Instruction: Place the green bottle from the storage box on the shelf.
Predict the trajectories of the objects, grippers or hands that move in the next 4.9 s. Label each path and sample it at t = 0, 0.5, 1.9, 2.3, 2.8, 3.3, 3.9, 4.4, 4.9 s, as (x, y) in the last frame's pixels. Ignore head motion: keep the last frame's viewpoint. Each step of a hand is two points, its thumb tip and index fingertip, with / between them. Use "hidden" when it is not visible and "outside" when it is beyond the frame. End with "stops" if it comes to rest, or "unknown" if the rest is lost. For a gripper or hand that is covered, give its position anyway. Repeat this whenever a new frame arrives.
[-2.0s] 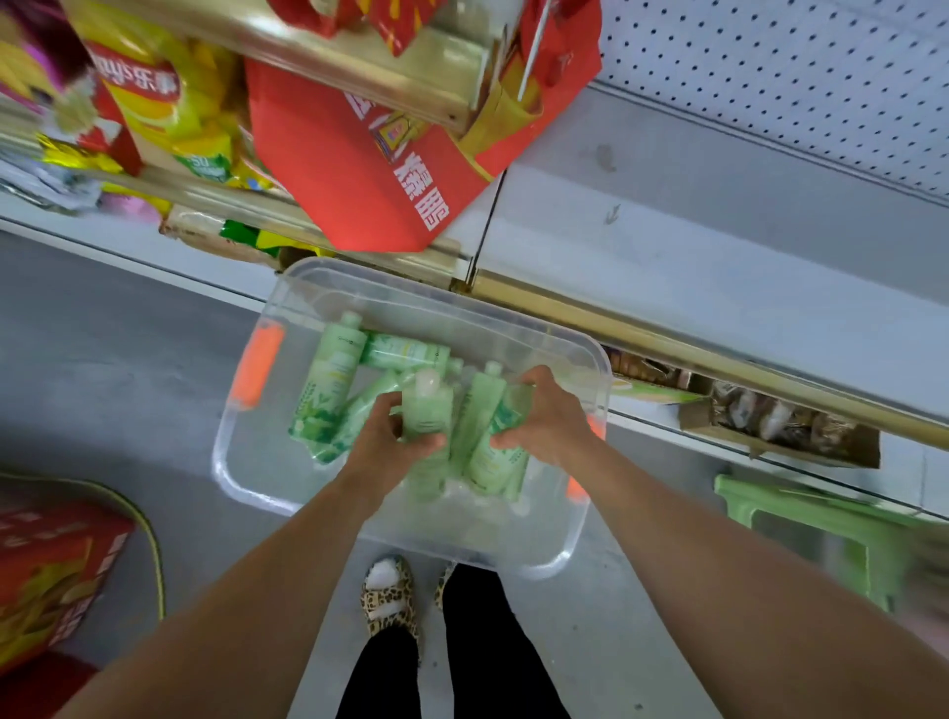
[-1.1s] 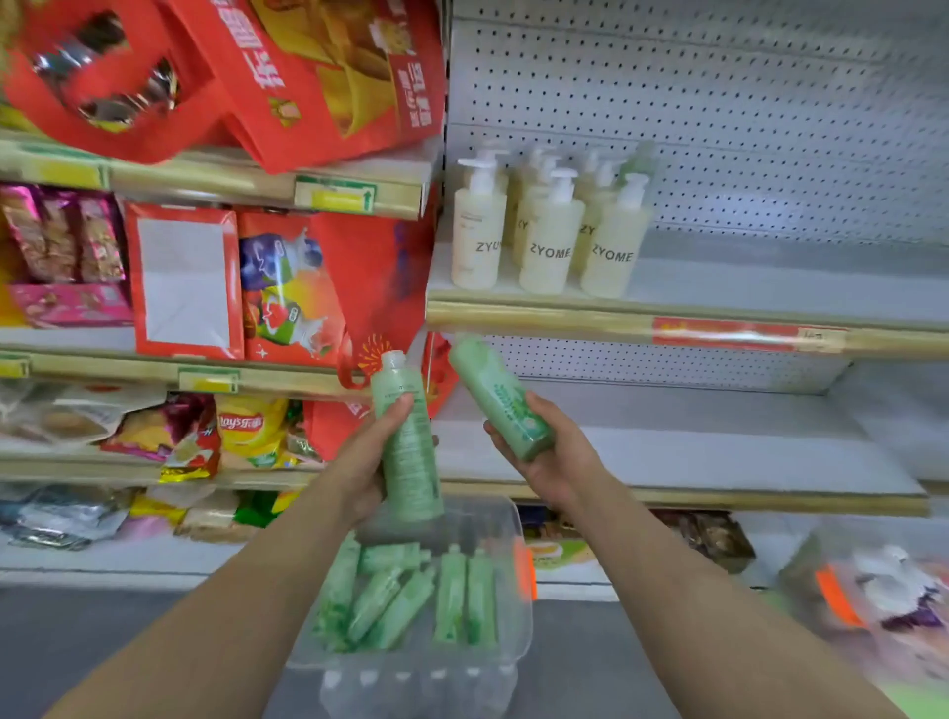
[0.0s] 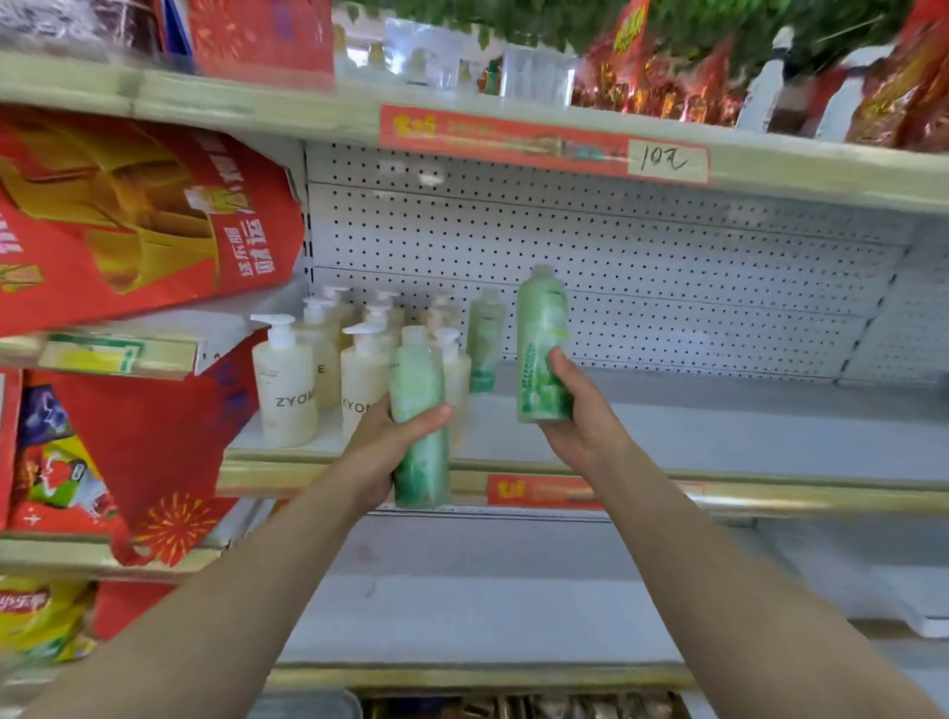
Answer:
green bottle: (543, 345) (543, 351) (529, 353) (529, 346) (529, 346) (536, 326) stops
green bottle: (420, 420) (459, 409) (495, 417) (503, 411) (520, 404) (540, 391) (529, 367) (498, 354) (492, 352)
left hand: (456, 412)/(440, 397) (471, 415)/(467, 391) (518, 417)/(482, 396) (527, 412)/(489, 389) (542, 406)/(504, 383) (570, 385)/(525, 375) (491, 353)/(447, 333) (473, 373)/(430, 348) (473, 374)/(427, 348)
right hand: (551, 353)/(531, 352) (532, 362)/(535, 354) (521, 374)/(537, 351) (520, 365)/(530, 346) (524, 365)/(532, 349) (546, 321)/(529, 348) (523, 336)/(523, 334) (488, 339)/(494, 333) (487, 341)/(496, 334)

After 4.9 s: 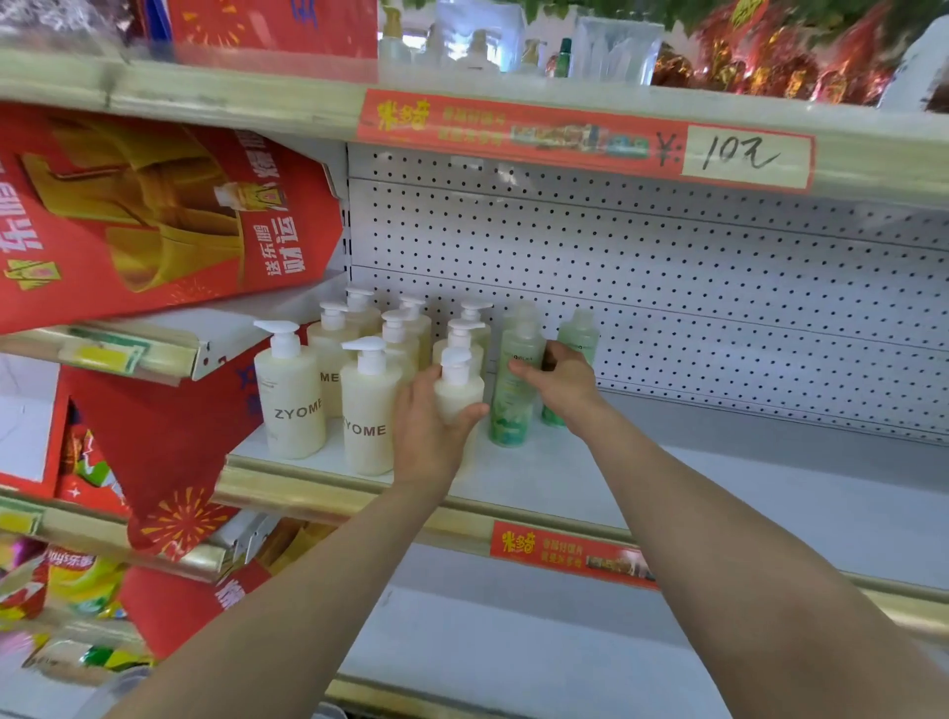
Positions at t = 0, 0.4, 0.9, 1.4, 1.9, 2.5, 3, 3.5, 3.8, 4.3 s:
green bottle: hidden hidden outside outside outside outside outside outside outside (322, 621)
green bottle: hidden hidden outside outside outside outside outside outside outside (247, 606)
left hand: (485, 404)/(438, 369) (429, 370)/(394, 324) (163, 363)/(124, 289) (140, 530)/(120, 480) outside outside outside outside outside (236, 651)/(281, 609)
right hand: (511, 364)/(525, 355) (485, 335)/(530, 295) (227, 378)/(299, 299) (223, 565)/(293, 506) outside outside outside outside outside (326, 591)/(354, 581)

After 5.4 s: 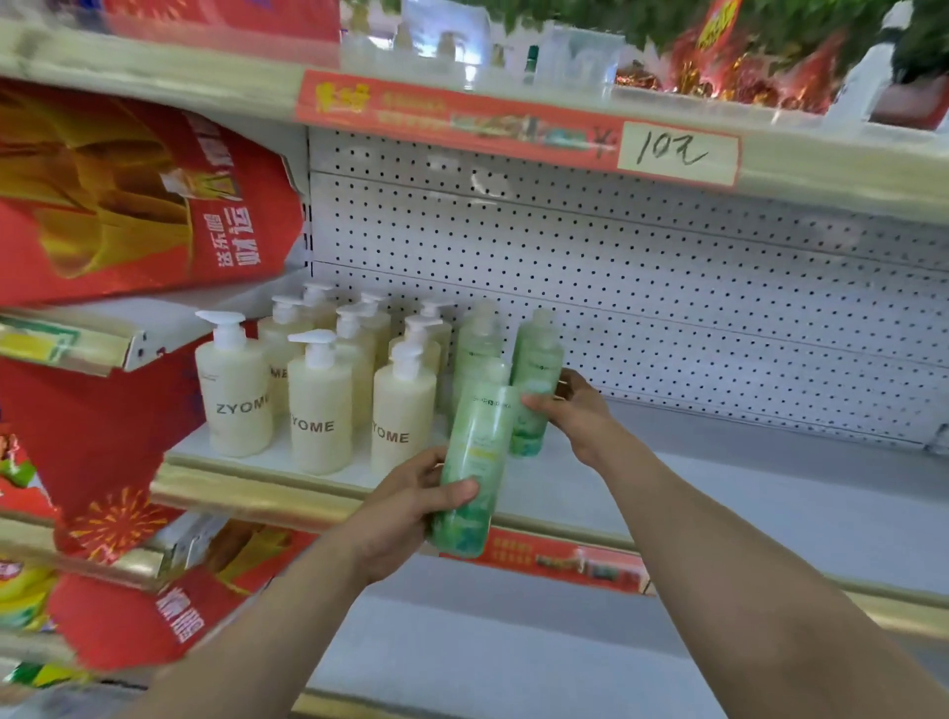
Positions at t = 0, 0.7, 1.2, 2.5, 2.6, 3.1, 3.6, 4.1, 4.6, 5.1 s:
green bottle: (474, 460) (539, 420) (601, 376) (583, 380) stops
left hand: (477, 490)/(478, 463) (548, 453)/(538, 425) (615, 405)/(590, 381) (568, 395)/(561, 349) (570, 394)/(560, 349) (576, 395)/(561, 342) (378, 313)/(374, 239) (99, 442)/(122, 384) outside/(50, 712) outside
right hand: (518, 401)/(538, 378) (527, 401)/(538, 380) (604, 334)/(600, 322) (576, 365)/(590, 335) (576, 365)/(590, 335) (585, 352)/(615, 339) (458, 311)/(504, 255) (175, 470)/(267, 422) outside outside

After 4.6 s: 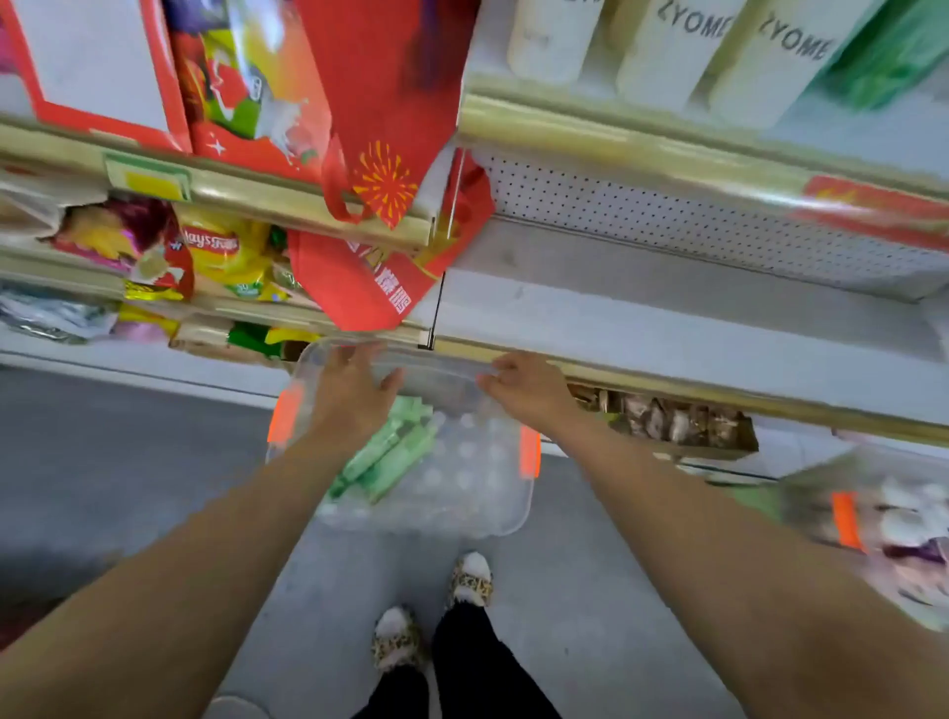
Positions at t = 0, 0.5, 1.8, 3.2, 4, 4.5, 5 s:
green bottle: (399, 460) (399, 458) (495, 420) outside outside stops
green bottle: (371, 451) (377, 438) (414, 403) outside outside outside outside
left hand: (398, 375)/(379, 351) (383, 451)/(360, 425) (439, 393)/(425, 391) outside outside outside outside
right hand: (476, 375)/(491, 381) (400, 435)/(416, 456) (507, 385)/(507, 382) outside outside outside outside

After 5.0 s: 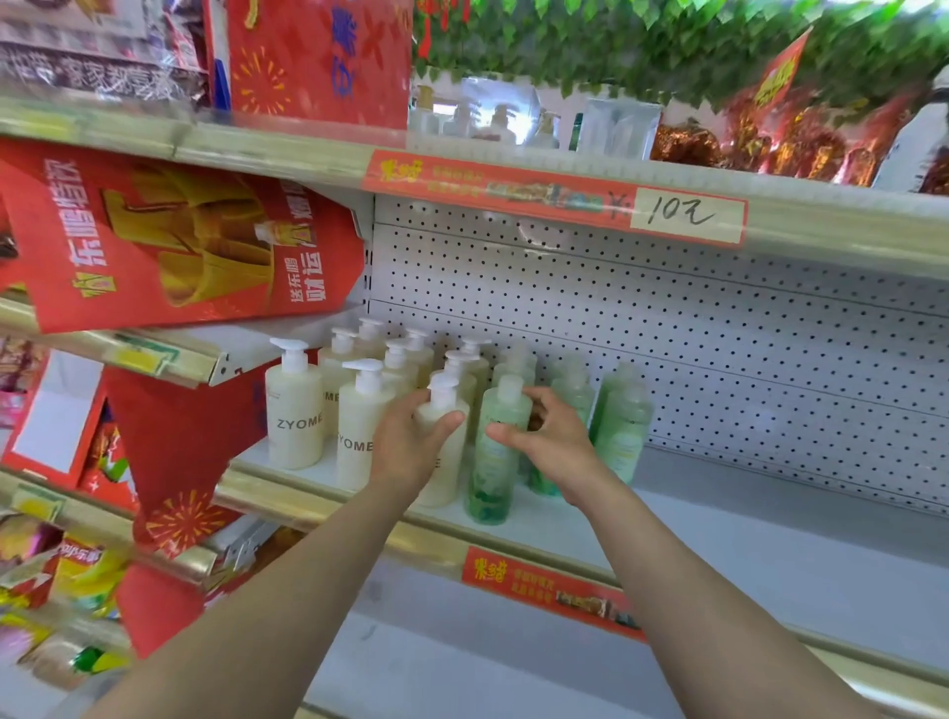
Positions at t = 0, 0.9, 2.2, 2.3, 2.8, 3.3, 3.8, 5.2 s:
green bottle: hidden hidden outside outside outside outside outside (247, 715)
green bottle: hidden hidden outside outside outside outside outside (68, 680)
left hand: (460, 410)/(427, 390) (459, 411)/(432, 393) (112, 619)/(99, 587) (87, 681)/(70, 652) outside outside outside (190, 652)/(239, 636)
right hand: (485, 428)/(512, 394) (481, 434)/(512, 395) (169, 619)/(221, 590) (165, 679)/(214, 654) outside outside outside (240, 696)/(274, 699)

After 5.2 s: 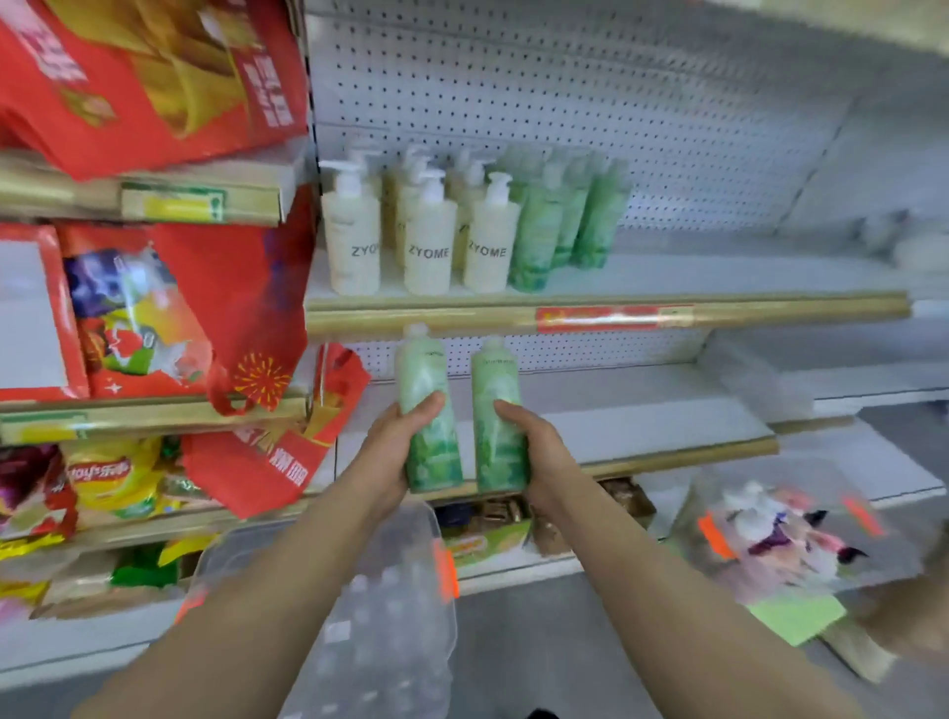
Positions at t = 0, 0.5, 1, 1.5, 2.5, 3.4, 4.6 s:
green bottle: (498, 417) (638, 226) (609, 226) (632, 219) stops
green bottle: (427, 411) (558, 278) (586, 254) (642, 225) (675, 217) (654, 228) (740, 211)
left hand: (446, 398)/(442, 396) (558, 276)/(535, 279) (590, 253)/(546, 254) (646, 225)/(594, 222) (626, 219)/(618, 184) (624, 222)/(622, 187) (769, 253)/(731, 212)
right hand: (486, 411)/(481, 421) (616, 238)/(622, 232) (585, 241)/(593, 225) (627, 200)/(621, 205) (645, 204)/(656, 190) (627, 220)/(643, 200) (810, 262)/(820, 221)

